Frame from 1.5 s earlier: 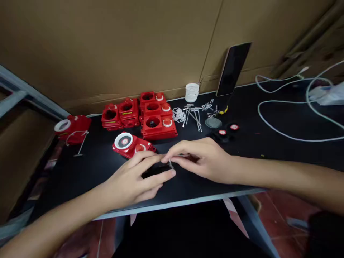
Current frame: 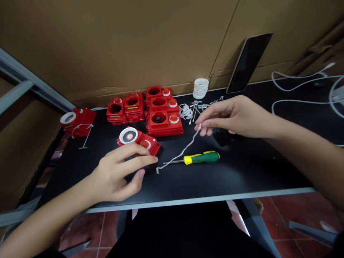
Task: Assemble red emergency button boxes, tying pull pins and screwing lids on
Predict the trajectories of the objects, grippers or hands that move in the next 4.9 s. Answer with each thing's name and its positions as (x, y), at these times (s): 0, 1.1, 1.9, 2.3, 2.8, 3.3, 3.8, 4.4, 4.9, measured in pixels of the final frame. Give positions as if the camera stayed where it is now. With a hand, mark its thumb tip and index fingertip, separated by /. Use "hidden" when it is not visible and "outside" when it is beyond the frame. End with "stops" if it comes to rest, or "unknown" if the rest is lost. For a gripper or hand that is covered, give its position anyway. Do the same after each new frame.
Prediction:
short white string: (179, 154) (175, 172) (171, 177) (166, 172) (170, 157) (177, 164) stops
small silver screw: hidden hidden hidden hidden hidden (189, 153) (186, 161) (180, 169) (179, 164)
left hand: (141, 164)/(157, 162) (180, 166)/(171, 169) (177, 166)/(178, 172) (175, 161)/(182, 167) (174, 160)/(180, 159) (177, 165)/(175, 163) (174, 163)/(169, 166) (180, 164)/(173, 168) (179, 166)/(172, 166)
right hand: (195, 128)/(195, 128) (208, 105)/(205, 108) (213, 110)/(212, 111) (216, 110)/(215, 113) (217, 109)/(217, 104) (183, 160)/(188, 157) (179, 176)/(185, 166) (181, 174)/(183, 178) (178, 172)/(180, 170)

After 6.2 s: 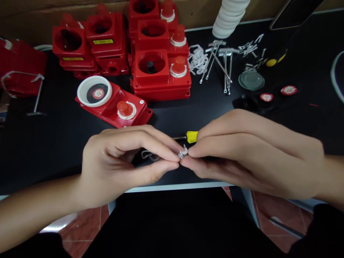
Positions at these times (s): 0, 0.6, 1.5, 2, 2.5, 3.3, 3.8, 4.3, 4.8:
red button box with white ring lid: (113, 102) (113, 102) (113, 102) (113, 102) (113, 102) (116, 120) (112, 114) (101, 117) (119, 122)
green and yellow screwdriver: (193, 136) (193, 136) (193, 136) (193, 136) (193, 136) (193, 136) (193, 136) (193, 136) (206, 117)
short white string: (182, 153) (182, 156) (175, 160) (174, 160) (165, 164) (163, 163) (164, 162) (163, 162) (162, 159)
small silver screw: (182, 156) (183, 157) (179, 160) (177, 158) (180, 156) (177, 158) (178, 152) (177, 155) (168, 147)
left hand: (191, 177)/(192, 167) (176, 169)/(184, 173) (175, 163)/(176, 160) (170, 163)/(178, 166) (151, 152)/(154, 147) (135, 139)/(153, 115) (118, 116)/(123, 95) (112, 129)/(103, 96) (123, 135)/(126, 108)
right hand: (190, 167)/(186, 159) (195, 177)/(184, 165) (182, 160)/(186, 159) (179, 159)/(180, 160) (183, 153)/(185, 159) (180, 155)/(184, 160) (182, 150)/(185, 154) (182, 155)/(183, 159) (172, 148)/(176, 155)

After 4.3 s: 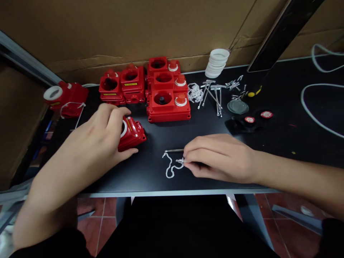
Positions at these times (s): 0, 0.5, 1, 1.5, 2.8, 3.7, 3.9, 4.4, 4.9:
red button box with white ring lid: (128, 132) (139, 135) (152, 133) (163, 138) (152, 133) (145, 129) (146, 129) (147, 129) (149, 130)
green and yellow screwdriver: (178, 150) (201, 133) (201, 119) (201, 119) (202, 120) (229, 123) (223, 128) (218, 129) (218, 130)
short white string: (172, 166) (170, 165) (173, 163) (182, 162) (175, 154) (171, 145) stops
small silver screw: (183, 161) (176, 156) (183, 149) (189, 157) (174, 139) (171, 134) (172, 135) stops
left hand: (132, 141)/(130, 118) (140, 146)/(145, 126) (157, 143)/(162, 118) (163, 150)/(171, 119) (152, 141)/(161, 118) (153, 142)/(144, 111) (153, 142)/(147, 109) (154, 143)/(151, 107) (153, 141)/(155, 107)
right hand: (186, 161)/(187, 165) (178, 157)/(182, 162) (184, 154)/(189, 154) (186, 164)/(191, 160) (204, 132)/(200, 130) (235, 127)/(225, 126) (230, 131)/(221, 131) (224, 133)/(213, 133) (222, 134)/(215, 131)

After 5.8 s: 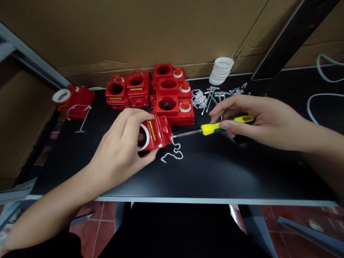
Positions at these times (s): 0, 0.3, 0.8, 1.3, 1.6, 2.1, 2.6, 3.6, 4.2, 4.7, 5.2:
green and yellow screwdriver: (214, 128) (215, 129) (213, 126) (212, 123) (213, 123) (212, 122) (210, 123) (213, 123) (214, 122) (210, 120) (211, 120)
right hand: (214, 128)/(212, 119) (223, 136)/(218, 123) (216, 117)/(215, 114) (224, 129)/(222, 117) (219, 118)/(223, 121) (229, 126)/(226, 114) (224, 130)/(225, 113) (222, 120)/(219, 122) (230, 128)/(228, 113) (229, 112)/(218, 112) (227, 124)/(230, 110)

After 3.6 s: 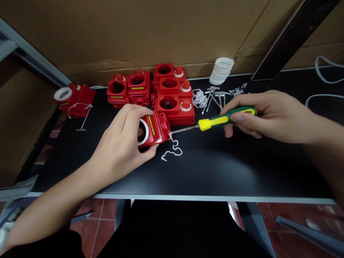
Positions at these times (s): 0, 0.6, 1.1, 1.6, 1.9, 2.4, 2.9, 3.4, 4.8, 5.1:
right hand: (222, 119)/(219, 121) (229, 127)/(228, 112) (229, 111)/(218, 112) (226, 123)/(230, 110) (226, 110)/(223, 117) (227, 127)/(229, 113) (223, 121)/(223, 112) (226, 122)/(221, 114) (226, 115)/(232, 131) (229, 113)/(234, 129)

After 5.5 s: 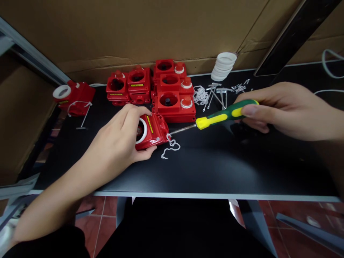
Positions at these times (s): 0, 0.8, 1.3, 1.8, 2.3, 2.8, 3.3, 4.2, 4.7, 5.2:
red button box with white ring lid: (149, 130) (149, 132) (151, 133) (143, 131) (130, 133) stops
green and yellow screwdriver: (212, 120) (212, 119) (215, 118) (262, 76) (204, 120) (199, 131) (198, 134) stops
short white string: (172, 146) (172, 147) (172, 147) (169, 145) (171, 146) (169, 143) hidden hidden hidden (172, 161)
small silver screw: (169, 135) (169, 137) (170, 137) (160, 135) hidden hidden hidden hidden hidden hidden
T-shaped metal pull pin: hidden hidden hidden hidden hidden hidden (220, 98) (231, 86) (243, 86) (176, 162)
left hand: (150, 141)/(155, 117) (149, 144)/(154, 118) (156, 144)/(151, 118) (147, 140)/(143, 119) (156, 151)/(165, 139) (164, 159)/(170, 165) (165, 158)/(173, 164) (159, 150)/(171, 155) (164, 149)/(164, 148) (172, 161)/(164, 160)
right hand: (235, 109)/(250, 127) (225, 106)/(250, 125) (234, 102)/(269, 119) (271, 63)/(301, 93) (214, 114)/(227, 126) (215, 142)/(229, 139) (217, 107)/(225, 107) (233, 82)/(234, 82) (238, 89)/(236, 96) (189, 167)/(175, 168)

